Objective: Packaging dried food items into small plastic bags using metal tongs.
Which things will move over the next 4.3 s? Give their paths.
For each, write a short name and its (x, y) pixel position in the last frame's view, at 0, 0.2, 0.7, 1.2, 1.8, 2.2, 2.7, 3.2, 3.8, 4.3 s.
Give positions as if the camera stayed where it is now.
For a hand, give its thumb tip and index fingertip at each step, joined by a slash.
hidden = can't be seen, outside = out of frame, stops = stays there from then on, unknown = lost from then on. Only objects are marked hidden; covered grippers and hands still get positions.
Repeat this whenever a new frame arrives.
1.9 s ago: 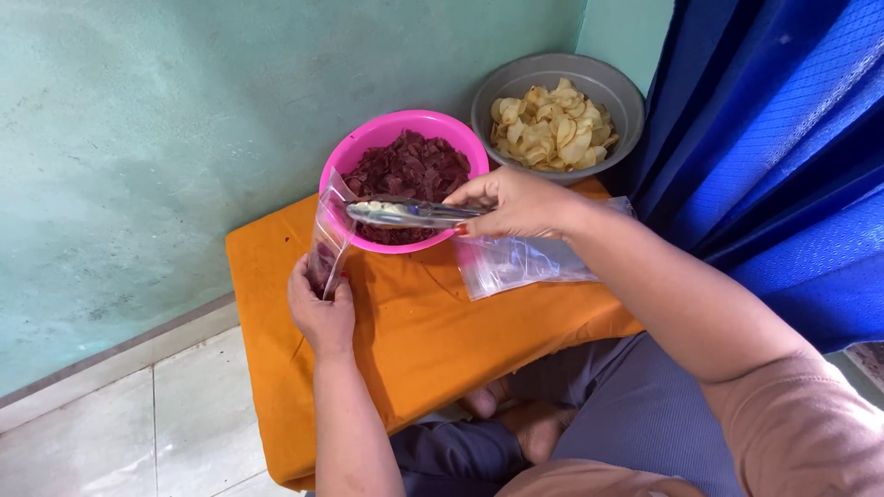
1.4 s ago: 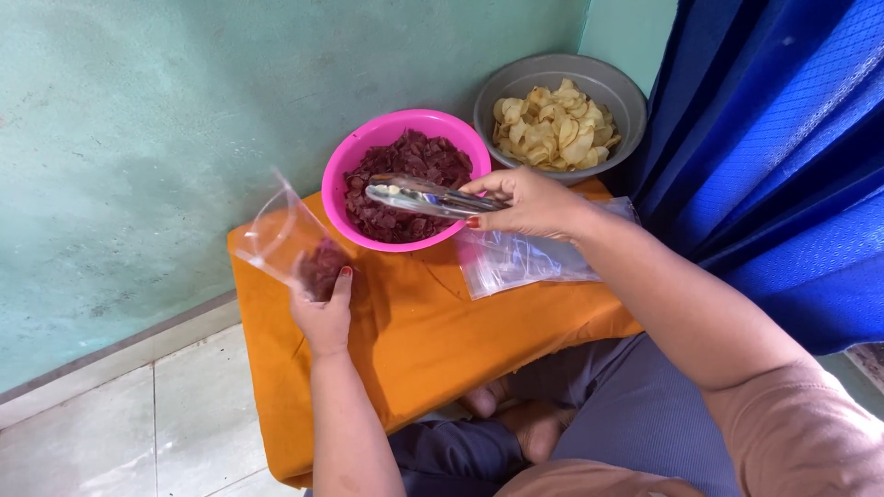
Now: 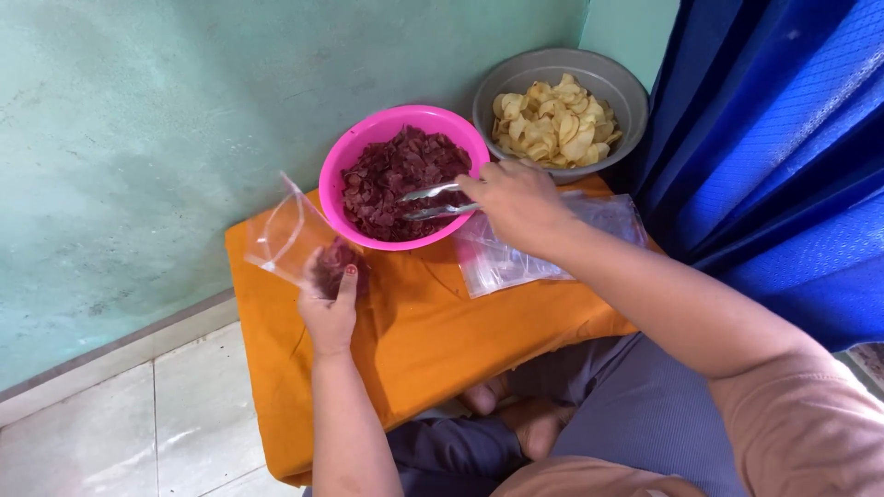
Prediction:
metal tongs: (453, 197) (446, 197) (446, 196) (442, 178) (400, 187) (381, 193) (488, 192) stops
clear zip bag with purple chips: (307, 246) (308, 244) (307, 243) (312, 239) (331, 242) (285, 256) (277, 245) (313, 246) (311, 247) (342, 229)
left hand: (359, 270)/(324, 249) (365, 274)/(322, 249) (368, 276)/(322, 258) (346, 271)/(303, 258) (344, 281)/(309, 258) (339, 279)/(295, 261) (328, 265)/(309, 251) (366, 284)/(294, 243) (360, 265)/(329, 239) (380, 276)/(314, 244)
right hand: (490, 204)/(467, 181) (470, 187)/(447, 181) (459, 181)/(443, 184) (480, 166)/(460, 163) (440, 162)/(409, 159) (441, 181)/(405, 155) (493, 224)/(508, 183) (490, 226)/(505, 189) stops

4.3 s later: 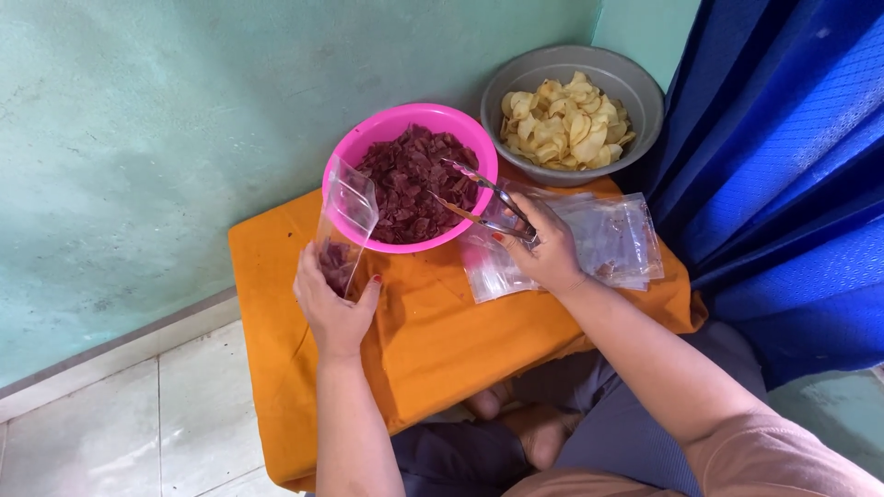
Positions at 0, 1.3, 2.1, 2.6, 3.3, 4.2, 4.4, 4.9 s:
metal tongs: (490, 203) (464, 187) (469, 183) (435, 168) (441, 171) (452, 187) (455, 187) (465, 180)
clear zip bag with purple chips: (344, 232) (328, 233) (327, 232) (328, 232) (324, 235) (330, 231) stops
left hand: (382, 280)/(315, 247) (334, 282)/(295, 257) (333, 281)/(295, 256) (328, 281)/(291, 260) (318, 273)/(281, 258) (334, 284)/(294, 258) stops
right hand: (495, 233)/(508, 197) (492, 181)/(474, 172) (492, 177)/(477, 173) (479, 161)/(454, 150) (481, 177)/(456, 150) (467, 175)/(454, 171) (477, 178)/(466, 175) (505, 179)/(484, 163)

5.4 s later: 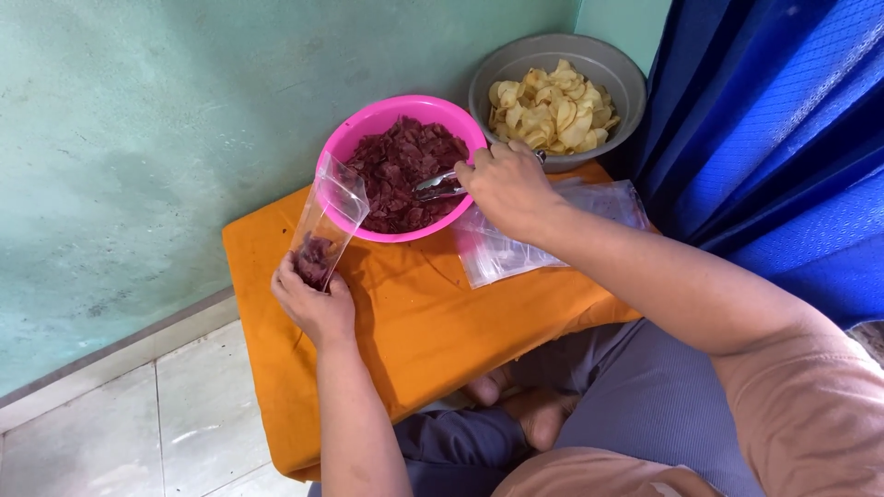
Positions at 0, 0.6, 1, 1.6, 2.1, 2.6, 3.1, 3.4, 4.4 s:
metal tongs: (453, 181) (448, 164) (416, 186) (473, 219) (501, 244) (518, 227) (484, 189) (491, 173) (503, 148)
clear zip bag with purple chips: (327, 225) (326, 224) (325, 224) (271, 233) (299, 249) (333, 251) stops
empty clear plastic bag: hidden hidden hidden hidden (605, 281) (612, 284) (581, 271) (563, 275) (529, 240)
left hand: (333, 277)/(292, 254) (334, 275)/(291, 252) (332, 272)/(292, 254) (333, 266)/(316, 244) (354, 285)/(335, 261) (389, 292)/(343, 265) (524, 335)/(499, 316) (521, 307)/(509, 291) (523, 264)/(514, 236)
right hand: (483, 175)/(466, 169) (484, 182)/(469, 159) (447, 213)/(438, 185) (502, 257)/(493, 211) (535, 269)/(515, 225) (541, 248)/(541, 206) (510, 218)/(507, 175) (490, 204)/(510, 162) (501, 191)/(527, 155)

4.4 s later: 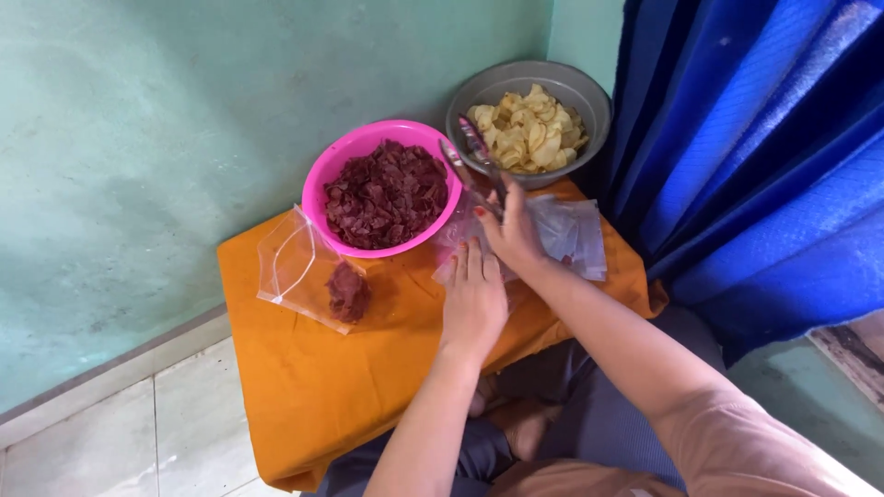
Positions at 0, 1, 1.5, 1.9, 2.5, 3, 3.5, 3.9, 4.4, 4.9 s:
metal tongs: (477, 168) (472, 195) (469, 199) (470, 204) (435, 201) (425, 205) (428, 202) (431, 193) (376, 190) (378, 199)
clear zip bag with purple chips: (314, 275) (314, 275) (314, 275) (309, 272) (307, 263) (313, 261) (312, 258) (311, 256) (308, 256) (272, 276)
empty clear plastic bag: (490, 255) (508, 263) (486, 301) stops
left hand: (496, 278)/(487, 251) (503, 242)/(485, 230) (421, 299)/(369, 324) (382, 307)/(325, 268) (337, 292)/(299, 276) (331, 296)/(301, 275) (337, 289)/(299, 274) (339, 290)/(298, 275) (337, 286)/(293, 272) (331, 286)/(285, 276)
right hand: (476, 209)/(500, 174) (487, 225)/(492, 185) (485, 222)/(488, 184) (482, 226)/(484, 185) (459, 216)/(461, 200) (444, 219)/(444, 200) (454, 216)/(453, 203) (458, 203)/(452, 184) (412, 184)/(399, 165) (417, 201)/(400, 172)

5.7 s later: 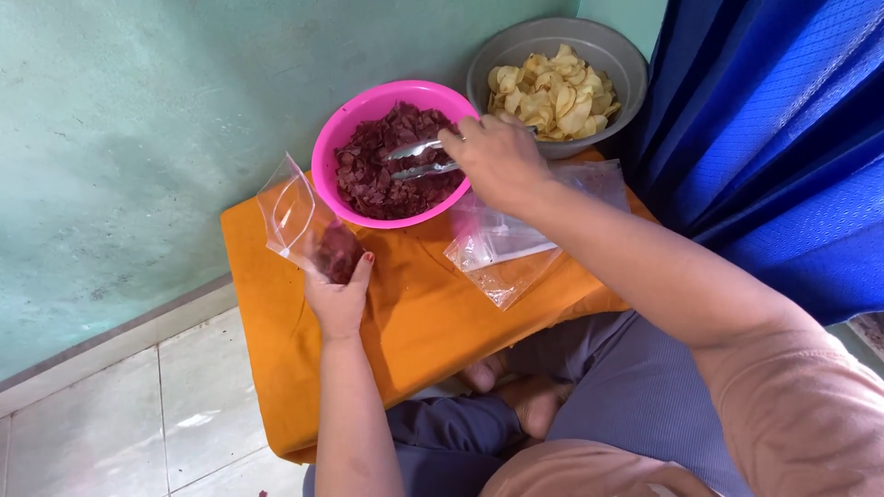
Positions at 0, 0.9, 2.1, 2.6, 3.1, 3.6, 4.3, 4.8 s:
metal tongs: (439, 156) (436, 163) (366, 158) (472, 173) (464, 185) (465, 181) (473, 169) (478, 151)
clear zip bag with purple chips: (309, 228) (306, 226) (311, 228) (273, 232) (294, 222) (315, 221) (317, 212) (317, 214)
left hand: (376, 258)/(312, 232) (368, 255)/(333, 236) (371, 259)/(335, 240) (339, 252)/(308, 243) (368, 256)/(310, 241) (380, 257)/(339, 236) (356, 256)/(312, 233) (357, 257)/(314, 237)
right hand: (466, 149)/(447, 135) (457, 147)/(442, 148) (412, 170)/(385, 132) (474, 202)/(487, 162) (472, 210)/(480, 173) (473, 206)/(481, 171) (476, 199)/(489, 164) (479, 180)/(497, 139)

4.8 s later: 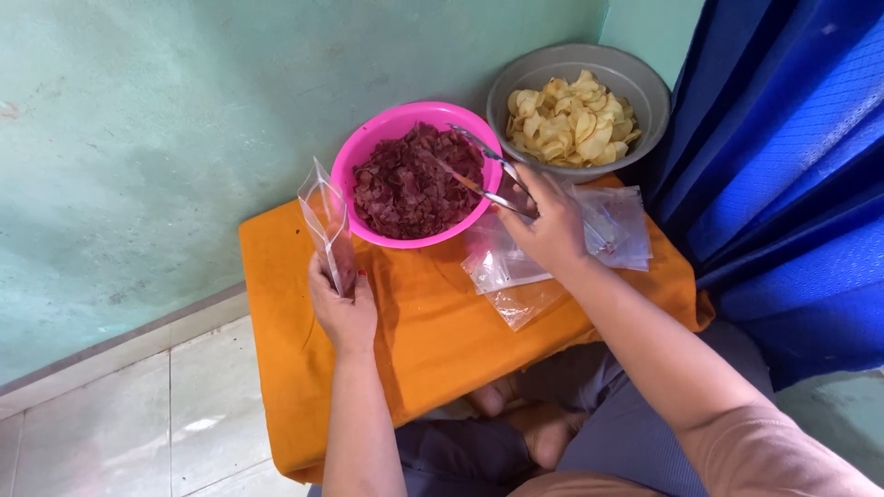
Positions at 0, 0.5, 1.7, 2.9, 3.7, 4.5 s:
metal tongs: (490, 177) (460, 191) (433, 171) (458, 182) (443, 181) (420, 200)
right hand: (490, 205)/(509, 166) (480, 215)/(482, 197) (461, 204)/(457, 177) (487, 187)/(474, 171) (474, 198)/(468, 192) (446, 226)/(437, 202)

